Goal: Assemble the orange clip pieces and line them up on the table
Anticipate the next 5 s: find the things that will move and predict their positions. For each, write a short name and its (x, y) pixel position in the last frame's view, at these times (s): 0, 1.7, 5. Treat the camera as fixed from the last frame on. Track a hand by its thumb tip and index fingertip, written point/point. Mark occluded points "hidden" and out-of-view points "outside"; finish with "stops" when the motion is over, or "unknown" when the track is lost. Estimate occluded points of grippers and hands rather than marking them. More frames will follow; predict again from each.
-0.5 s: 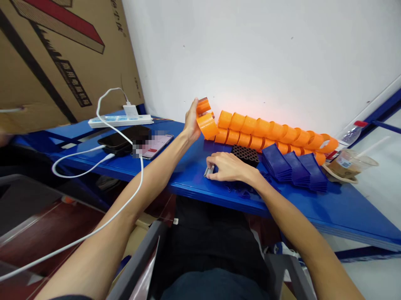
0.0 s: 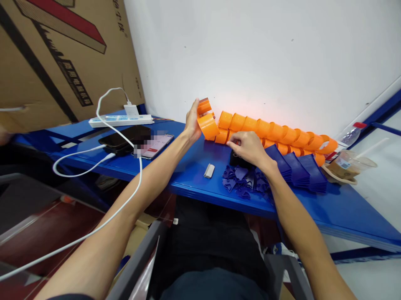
right hand: (228, 143)/(229, 148) (234, 159)/(234, 160) (238, 162)/(236, 158)

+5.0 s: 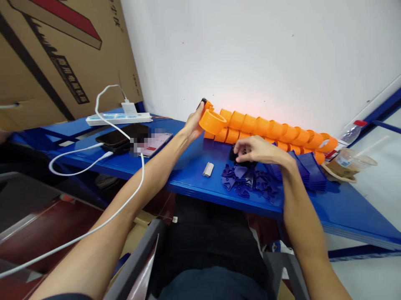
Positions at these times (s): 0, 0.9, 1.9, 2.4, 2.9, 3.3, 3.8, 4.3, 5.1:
orange tape dispenser body: (212, 119) (214, 123) (216, 137) (217, 141) (220, 143) (222, 147) (225, 147) (226, 146) (228, 148)
black roller: (204, 101) (210, 103) (230, 114) (230, 119) (229, 121) stops
small blue plastic clip: hidden (239, 171) (247, 122) (242, 124) (241, 129) stops
left hand: (207, 98)/(213, 104) (213, 100)/(219, 105) (233, 112)/(236, 121) (235, 118)/(236, 127) (235, 123)/(232, 130) (235, 126)/(230, 128) (235, 127)/(230, 124) (238, 125)/(232, 122) (238, 126)/(233, 119)
right hand: (237, 160)/(236, 156) (242, 178)/(234, 171) (248, 118)/(243, 124) (240, 121)/(241, 126) (237, 121)/(242, 133) (237, 122)/(238, 131) (240, 115)/(240, 128) (242, 114)/(237, 121) (240, 116)/(240, 123)

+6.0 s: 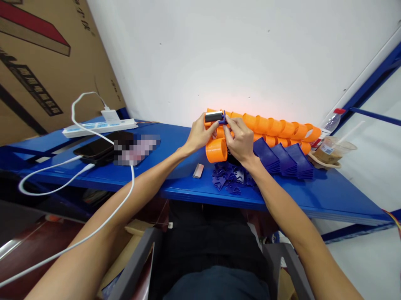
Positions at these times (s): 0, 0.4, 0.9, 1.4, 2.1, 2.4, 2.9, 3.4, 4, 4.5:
orange tape dispenser body: (216, 143) (216, 144) (217, 143) (213, 140) (200, 130) (199, 134) (200, 132) (195, 131) stops
small blue plastic clip: (223, 118) (223, 119) (221, 117) (218, 112) (199, 111) (197, 108) (197, 110) hidden hidden hidden
left hand: (220, 121)/(217, 120) (224, 123)/(217, 121) (222, 121)/(215, 116) (217, 112)/(213, 113) (197, 110)/(207, 116) (201, 105)/(209, 116) (198, 109)/(208, 117) (194, 106)/(204, 117) (201, 104)/(209, 113) (200, 104)/(208, 114)
right hand: (225, 126)/(218, 115) (225, 127)/(218, 116) (225, 129)/(216, 111) (230, 124)/(219, 114) (261, 116)/(251, 115) (268, 115)/(259, 115) (280, 117)/(270, 114) (262, 123)/(254, 122) (278, 126)/(273, 124) (265, 147)/(267, 142)

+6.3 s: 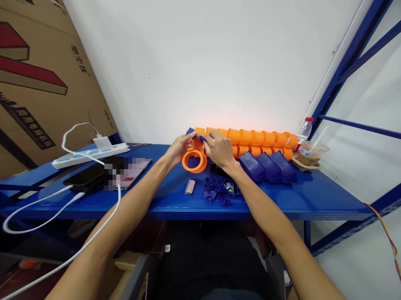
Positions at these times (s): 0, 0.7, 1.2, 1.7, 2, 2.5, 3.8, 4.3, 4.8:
orange tape dispenser body: (194, 155) (192, 156) (192, 157) (192, 157) (192, 157) (185, 150) hidden hidden (161, 144)
small blue plastic clip: (190, 131) (189, 132) (188, 131) (188, 132) (189, 132) (172, 127) hidden hidden hidden
left hand: (199, 132)/(198, 137) (198, 128)/(196, 136) (198, 129)/(193, 137) (199, 130)/(193, 138) (200, 131)/(193, 137) (176, 119)/(177, 133) unknown
right hand: (205, 140)/(203, 141) (203, 141)/(200, 142) (201, 142)/(199, 143) (201, 141)/(199, 143) (200, 143)/(198, 144) (185, 164)/(188, 158) (216, 128)/(212, 132) stops

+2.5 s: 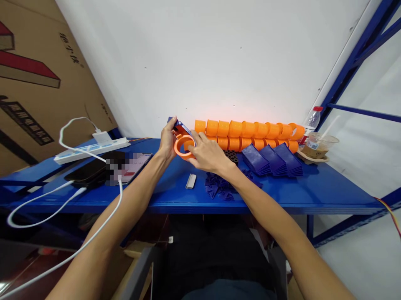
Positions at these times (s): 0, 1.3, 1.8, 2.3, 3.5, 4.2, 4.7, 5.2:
orange tape dispenser body: (184, 143) hidden hidden (160, 138) (154, 140) stops
orange tape dispenser body: hidden (190, 143) (190, 143) (190, 143) (190, 143) (185, 142) (191, 132) (200, 115)
right hand: (185, 158)/(188, 152) (217, 120)/(213, 125) (220, 120)/(216, 124) (220, 120)/(216, 124) (219, 121)/(215, 125) (218, 122)/(215, 127) (212, 124)/(210, 129) (203, 126)/(208, 115)

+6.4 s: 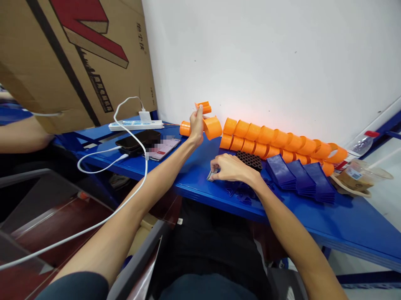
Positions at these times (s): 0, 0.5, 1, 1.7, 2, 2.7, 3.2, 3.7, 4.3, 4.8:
orange tape dispenser body: (209, 123) (209, 123) (215, 134) (222, 143) (222, 143) (214, 140) (211, 144) (211, 145) (212, 145) (236, 139)
metal blade strip: (211, 174) (234, 139) (256, 129) (250, 128) (248, 129) (246, 127) (243, 136) (242, 136) (241, 135) (259, 131)
left hand: (200, 101)/(204, 113) (204, 101)/(210, 111) (222, 113)/(226, 124) (230, 123)/(232, 138) (232, 126)/(234, 140) (226, 122)/(230, 134) (229, 127)/(222, 146) (229, 132)/(223, 147) (231, 131)/(221, 151) unknown
right hand: (209, 179)/(214, 176) (235, 136)/(234, 138) (257, 126)/(258, 125) (247, 129)/(247, 127) (247, 131)/(245, 131) (243, 128)/(239, 124) (237, 147)/(232, 131) (236, 146)/(233, 133) (235, 145)/(237, 136) (257, 120)/(259, 129)

